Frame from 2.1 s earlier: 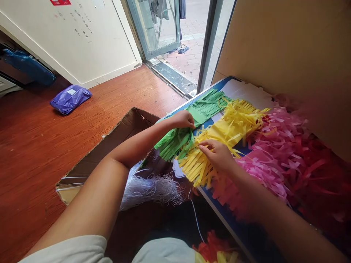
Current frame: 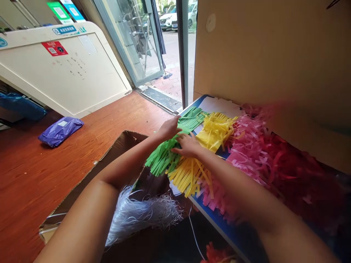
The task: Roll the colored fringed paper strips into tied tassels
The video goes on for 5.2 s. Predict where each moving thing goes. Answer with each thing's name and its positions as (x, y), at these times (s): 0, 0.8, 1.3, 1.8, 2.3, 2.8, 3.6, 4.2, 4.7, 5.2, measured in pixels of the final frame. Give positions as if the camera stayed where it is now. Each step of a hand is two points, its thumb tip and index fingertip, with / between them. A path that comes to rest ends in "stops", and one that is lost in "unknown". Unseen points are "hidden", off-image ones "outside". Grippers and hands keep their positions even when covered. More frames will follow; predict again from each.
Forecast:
green fringed paper strip: (177, 133) (251, 133) outside outside outside outside outside outside outside outside
left hand: (178, 127)/(179, 119) (257, 148)/(269, 144) outside outside outside outside (297, 259)/(281, 255) (295, 252)/(278, 248) outside (298, 261)/(288, 257)
right hand: (170, 148)/(174, 137) (237, 144)/(228, 138) unknown

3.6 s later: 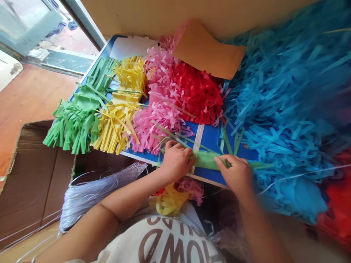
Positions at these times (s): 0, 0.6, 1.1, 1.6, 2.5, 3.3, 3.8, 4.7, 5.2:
green fringed paper strip: (206, 160) (205, 158) (210, 160) (205, 156) (207, 154) (206, 153) (205, 156) (204, 156) (207, 157)
left hand: (195, 154)/(190, 158) (195, 151)/(189, 155) (200, 162)/(196, 162) (195, 155)/(192, 156) (194, 147)/(189, 147) (199, 152)/(196, 154) (191, 155)/(190, 155) (193, 151)/(193, 150) (202, 155)/(199, 155)
right hand: (216, 156)/(218, 161) (216, 155)/(218, 161) (220, 170)/(216, 168) (215, 163)/(213, 161) (219, 155)/(222, 158) (212, 155)/(211, 158) (220, 161)/(218, 163) (219, 158)/(219, 160) (212, 157)/(211, 157)

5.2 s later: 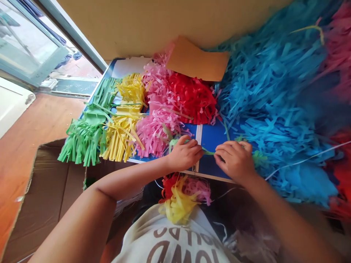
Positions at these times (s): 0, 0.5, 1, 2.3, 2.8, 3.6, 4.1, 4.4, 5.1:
green fringed paper strip: (208, 153) (215, 154) (205, 154) (208, 154) (209, 155) (202, 189) (210, 159) (209, 164) (187, 160)
left hand: (203, 152)/(201, 153) (200, 152)/(201, 153) (197, 155)/(196, 155) (199, 157)/(200, 156) (205, 154)/(203, 155) (210, 188)/(217, 186) (215, 175)/(213, 174) (211, 171)/(212, 171) (193, 140)/(191, 149)
right hand: (213, 152)/(213, 153) (227, 159)/(223, 143) (215, 157)/(212, 157) (217, 155)/(215, 156) (212, 155)/(212, 156) (218, 197)/(209, 183) (223, 173)/(222, 172) (221, 169)/(218, 171) (240, 118)/(238, 116)

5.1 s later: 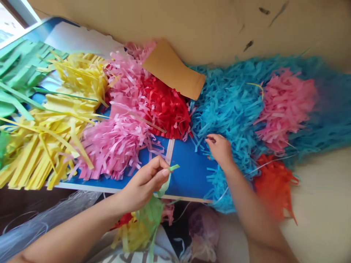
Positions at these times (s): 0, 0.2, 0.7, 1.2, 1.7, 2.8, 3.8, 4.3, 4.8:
green fringed paper strip: (159, 194) (161, 192) (179, 198) (183, 216) (180, 215) (191, 243) (176, 224) outside outside
white string: (226, 191) (226, 191) (226, 191) (226, 191) (226, 191) (226, 191) (228, 175) (217, 185) (226, 173)
left hand: (168, 168)/(164, 176) (174, 172)/(170, 180) (182, 201)/(183, 199) (185, 222)/(186, 215) (183, 226)/(179, 228) (194, 254)/(197, 253) (183, 215)/(182, 216) (193, 245)/(184, 233) (198, 256)/(182, 238)
right hand: (208, 139)/(207, 136) (207, 138)/(205, 138) (188, 199)/(191, 197) (192, 216)/(197, 213) (189, 223)/(191, 215) (198, 236)/(197, 238) (312, 149)/(307, 148) (291, 166)/(287, 161) outside

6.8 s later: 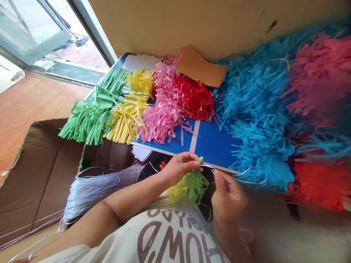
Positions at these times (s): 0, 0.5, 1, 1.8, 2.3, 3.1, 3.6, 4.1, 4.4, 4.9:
green fringed paper strip: (196, 180) (193, 183) (190, 183) (194, 180) (172, 166) (179, 190) (177, 182) stops
white string: (230, 174) (227, 178) (226, 178) (232, 185) (221, 206) (203, 194) stops
orange fringed paper strip: (321, 183) (321, 183) (321, 183) (321, 183) (321, 183) outside (250, 145) (174, 132) (186, 134) (209, 142)
left hand: (202, 163)/(198, 162) (202, 161)/(198, 161) (202, 162)/(198, 162) (204, 179)/(209, 172) (191, 182)/(190, 186) (202, 181)/(203, 183) (235, 132)/(250, 123) (181, 149)/(191, 136) (181, 137)/(189, 127) (196, 151)/(202, 143)
right hand: (216, 173)/(216, 172) (209, 182)/(209, 181) (210, 182)/(210, 182) (294, 207)/(269, 199) outside outside (253, 126)/(244, 126) (186, 144)/(184, 146) (177, 157)/(170, 149) (247, 150)/(251, 140)

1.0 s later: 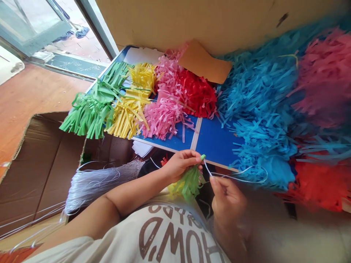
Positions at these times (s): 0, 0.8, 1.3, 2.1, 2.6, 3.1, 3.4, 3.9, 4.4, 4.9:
green fringed paper strip: (191, 180) (194, 176) (173, 163) (180, 186) (177, 178) stops
white string: (228, 175) (232, 182) (220, 203) (203, 190) stops
orange fringed paper strip: (321, 183) (321, 183) (321, 183) outside (255, 144) (175, 128) (188, 130) (211, 139) (210, 138) (207, 138)
left hand: (204, 159)/(200, 159) (205, 176)/(210, 169) (192, 179)/(190, 182) (203, 178)/(204, 180) (239, 129)/(255, 121) (183, 146)/(194, 133) (183, 134)/(191, 123) (197, 148)/(204, 140) (198, 149)/(205, 140) (192, 156)/(194, 157)
right hand: (212, 179)/(211, 179) (296, 206)/(270, 197) outside outside (258, 123)/(249, 124) (188, 141)/(186, 143) (178, 153)/(172, 146) (249, 149)/(254, 139) (208, 151)/(208, 151) (188, 132)/(184, 125)

